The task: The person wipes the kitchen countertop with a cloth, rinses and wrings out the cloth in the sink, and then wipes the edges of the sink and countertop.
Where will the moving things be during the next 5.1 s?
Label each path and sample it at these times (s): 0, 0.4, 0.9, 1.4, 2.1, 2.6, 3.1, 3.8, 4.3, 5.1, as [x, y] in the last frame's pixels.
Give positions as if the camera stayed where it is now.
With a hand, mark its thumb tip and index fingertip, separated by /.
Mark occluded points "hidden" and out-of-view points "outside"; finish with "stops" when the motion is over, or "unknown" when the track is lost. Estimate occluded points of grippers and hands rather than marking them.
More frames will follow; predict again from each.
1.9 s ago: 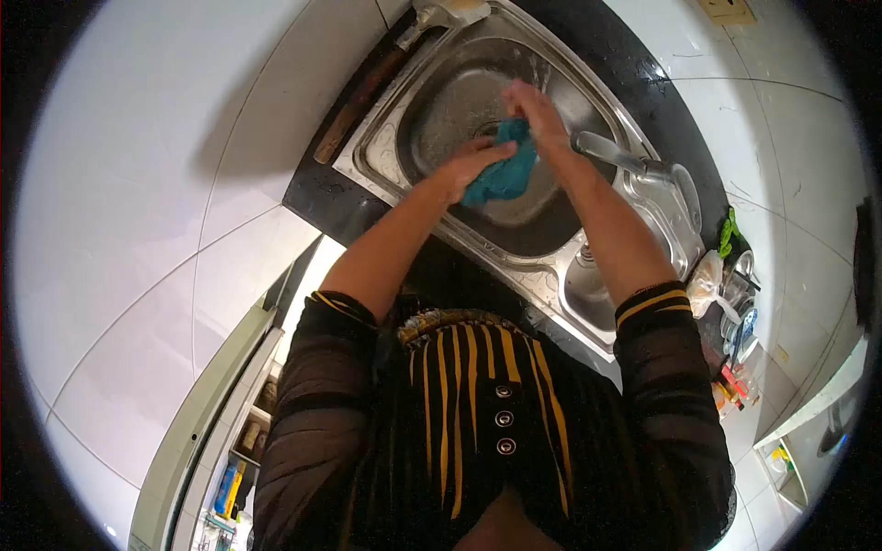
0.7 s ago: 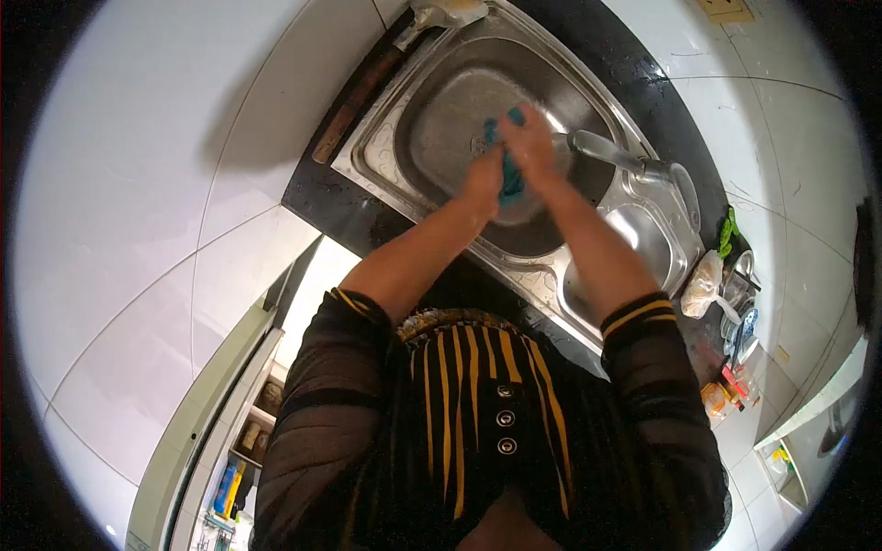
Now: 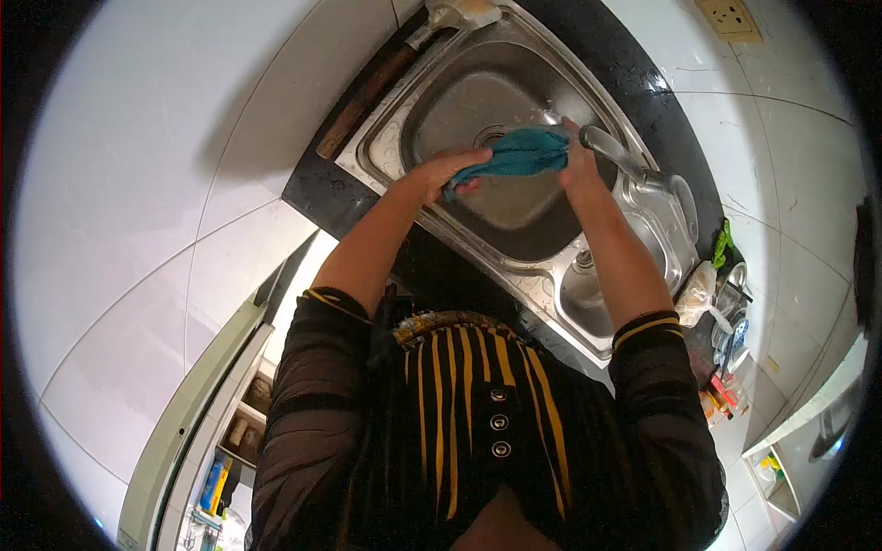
teal cleaning cloth: [518, 153] [473, 167] [482, 163] [518, 141] [506, 158] [512, 139] [506, 166] [507, 129] [489, 160] [442, 163]
chrome swivel faucet: [623, 158] [623, 158] [623, 158] [623, 158] [623, 158] [623, 158] [623, 158] [623, 158] [623, 158] [640, 196]
left hand: [486, 147]/[490, 169] [470, 125]/[485, 132] [482, 129]/[499, 140] [486, 138]/[477, 141] [486, 129]/[503, 139] [484, 115]/[498, 127] [490, 134]/[508, 135] [457, 120]/[467, 129] [501, 134]/[512, 150] [437, 180]/[421, 165]
right hand: [564, 117]/[550, 120] [469, 176]/[479, 161] [474, 148]/[488, 140] [557, 106]/[546, 115] [505, 121]/[515, 118] [541, 109]/[541, 110] [490, 108]/[487, 103] [555, 91]/[544, 90] [479, 144]/[475, 136] [584, 182]/[587, 178]

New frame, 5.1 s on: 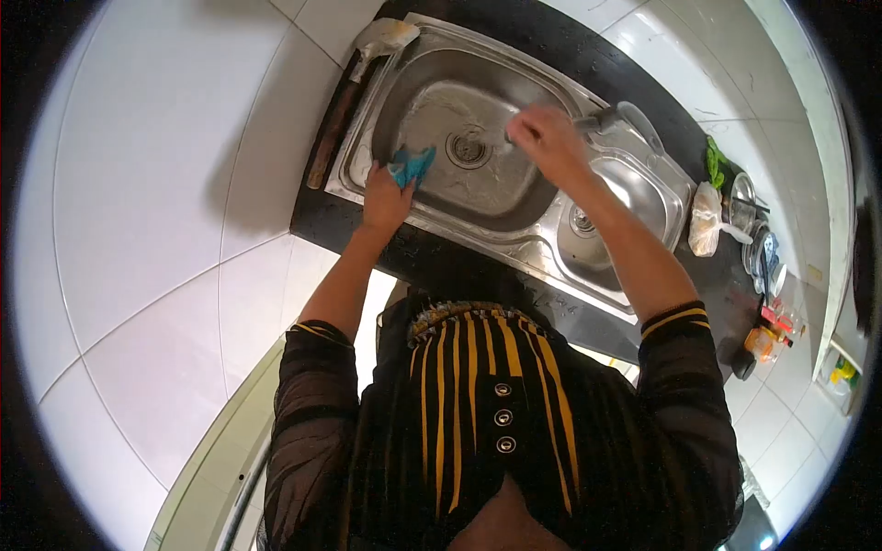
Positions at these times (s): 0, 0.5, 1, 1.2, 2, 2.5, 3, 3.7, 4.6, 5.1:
teal cleaning cloth: [409, 165] [419, 179] [418, 180] [420, 179] [418, 180] [488, 171] [475, 151] [495, 165] [478, 171] [482, 170]
chrome swivel faucet: [580, 127] [620, 167] [647, 180] [651, 182] [611, 168] [559, 131] stops
left hand: [409, 181]/[393, 173] [413, 192]/[410, 175] [412, 190]/[408, 174] [414, 189]/[411, 175] [415, 192]/[411, 176] [467, 149]/[474, 158] [443, 138]/[461, 143] [472, 144]/[487, 152] [463, 153]/[490, 159] [455, 136]/[485, 148]
right hand: [511, 129]/[519, 128] [627, 246]/[625, 217] [687, 233]/[667, 218] [696, 228]/[673, 219] [583, 254]/[604, 212] [534, 194]/[542, 165] [506, 128]/[476, 141] [485, 127]/[498, 126] [459, 198]/[460, 196] [618, 136]/[627, 108]

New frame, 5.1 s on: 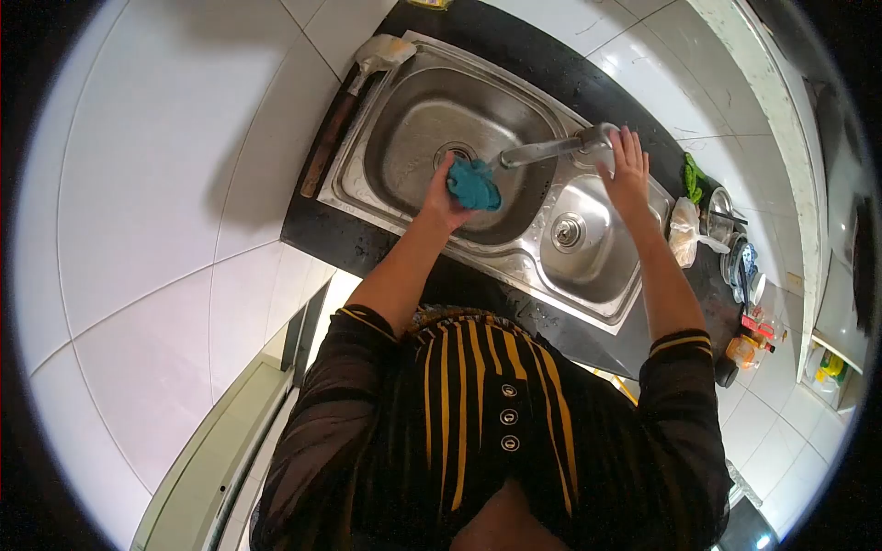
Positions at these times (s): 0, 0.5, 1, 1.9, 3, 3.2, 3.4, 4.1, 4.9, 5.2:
teal cleaning cloth: [471, 185] [479, 207] [480, 188] [463, 201] [470, 203] [476, 180] [492, 91] [467, 135] [492, 113] [479, 116]
left hand: [447, 151]/[475, 164] [462, 172]/[494, 180] [486, 207]/[473, 197] [468, 215]/[468, 225] [549, 223]/[525, 217] [550, 183]/[522, 178] [496, 125]/[481, 107] [483, 157]/[478, 158] [514, 148]/[491, 153] [466, 129]/[467, 107]
right hand: [600, 153]/[609, 127] [494, 180]/[486, 165] [475, 173]/[484, 165] [475, 186]/[465, 176] [508, 147]/[466, 133] [512, 127]/[491, 101] [510, 102]/[499, 85] [546, 158]/[523, 110] [516, 122]/[495, 104] [501, 145]/[505, 142]

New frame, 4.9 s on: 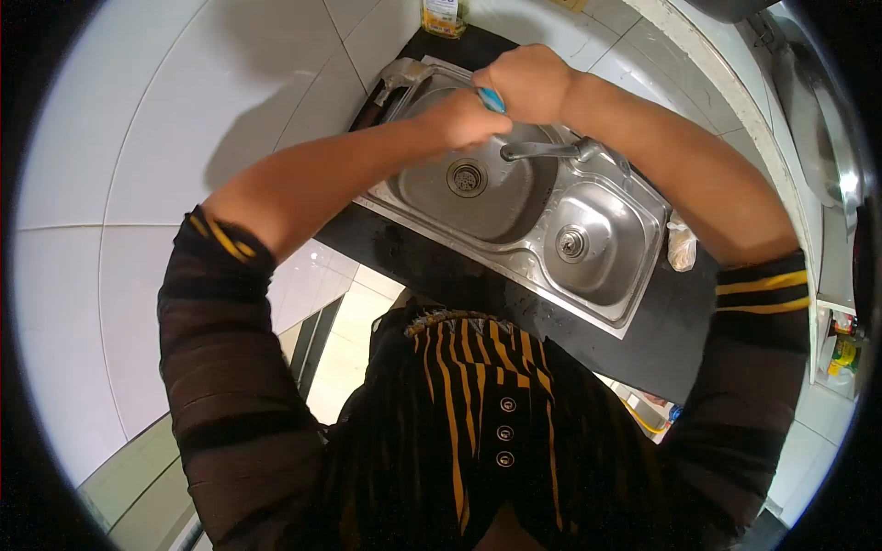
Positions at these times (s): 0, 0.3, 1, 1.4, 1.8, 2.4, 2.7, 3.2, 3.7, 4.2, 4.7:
teal cleaning cloth: [491, 99] [484, 115] [577, 224] [588, 276] [538, 299] [490, 356] [507, 335] [504, 305] [502, 296] [496, 291] [452, 294]
left hand: [509, 127]/[491, 132] [473, 124]/[474, 107] [567, 217]/[565, 200] [547, 249]/[548, 239] [500, 252]/[503, 249] [406, 320]/[397, 320] [432, 317]/[435, 294] [433, 327]/[435, 314] [445, 265]/[438, 243] [416, 319]/[417, 310] [352, 351]/[353, 345]
right hand: [509, 106]/[493, 93] [503, 140]/[507, 139] [596, 237]/[605, 227] [623, 287]/[638, 288] [593, 323]/[593, 303] [578, 337]/[571, 327] [610, 310]/[603, 298] [551, 356]/[549, 346] [576, 294]/[577, 290] [536, 295]/[545, 291] [466, 309]/[452, 295]

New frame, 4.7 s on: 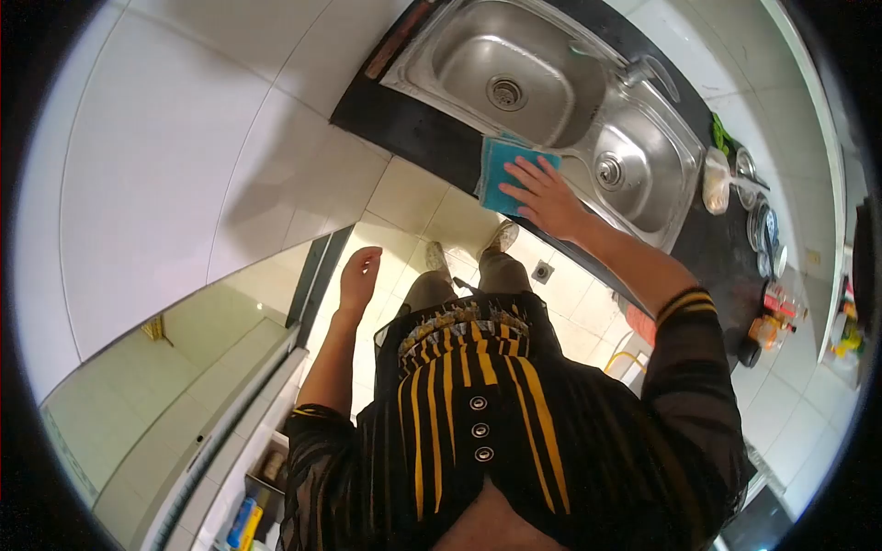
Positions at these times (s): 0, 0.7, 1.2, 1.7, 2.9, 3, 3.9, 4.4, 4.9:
teal cleaning cloth: [515, 176] [589, 229] [667, 287] [538, 197] outside outside outside [400, 117] [499, 139]
metal spatula with wooden handle: [411, 21] [411, 21] [411, 21] [411, 21] [424, 6] [407, 34] [332, 146] [290, 155] [313, 167]
left hand: [378, 257]/[379, 251] [448, 257]/[450, 252] [454, 267]/[453, 263] [350, 252]/[352, 248] [377, 63]/[377, 29] [370, 97]/[366, 65] [335, 228]/[316, 199] [288, 246]/[269, 215] [300, 253]/[289, 223]
right hand: [520, 206]/[507, 187] [570, 265]/[560, 243] [637, 295]/[647, 274] [511, 209]/[518, 179] [435, 3]/outside outside [419, 8]/outside [386, 156]/[371, 132] [487, 164]/[478, 136]

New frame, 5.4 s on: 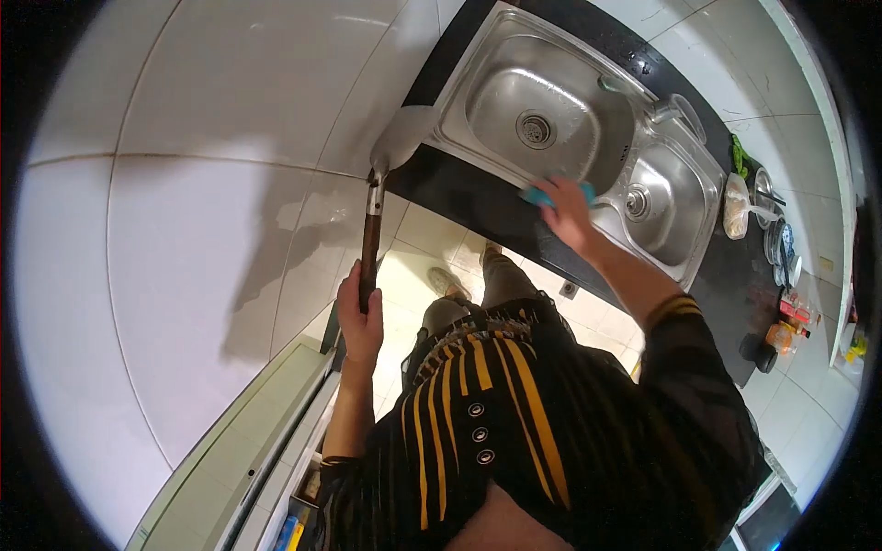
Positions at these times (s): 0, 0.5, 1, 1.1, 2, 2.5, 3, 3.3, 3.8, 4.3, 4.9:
teal cleaning cloth: [558, 196] [629, 146] [613, 176] [593, 148] [518, 5] [585, 23] [631, 40] [673, 96] [647, 87] [626, 33] [625, 23]
metal spatula with wooden handle: [375, 204] [406, 154] [411, 113] [406, 123] [439, 85] [461, 38] stops
left hand: [375, 293]/[359, 266] [398, 236]/[384, 210] [408, 193]/[393, 166] [403, 207]/[387, 182] [424, 152]/[414, 121] [438, 85]/[439, 59] [436, 109]/[444, 75] [450, 155]/[457, 132] stops
right hand: [545, 207]/[539, 182] [619, 159]/[621, 141] [609, 186]/[610, 174] [597, 143]/[597, 137] [505, 21]/[496, 3] [572, 37]/[561, 18] [621, 51]/[615, 30] [659, 91]/[653, 76] [651, 93]/[639, 85] [631, 27]/[621, 16] [625, 12]/[604, 11]

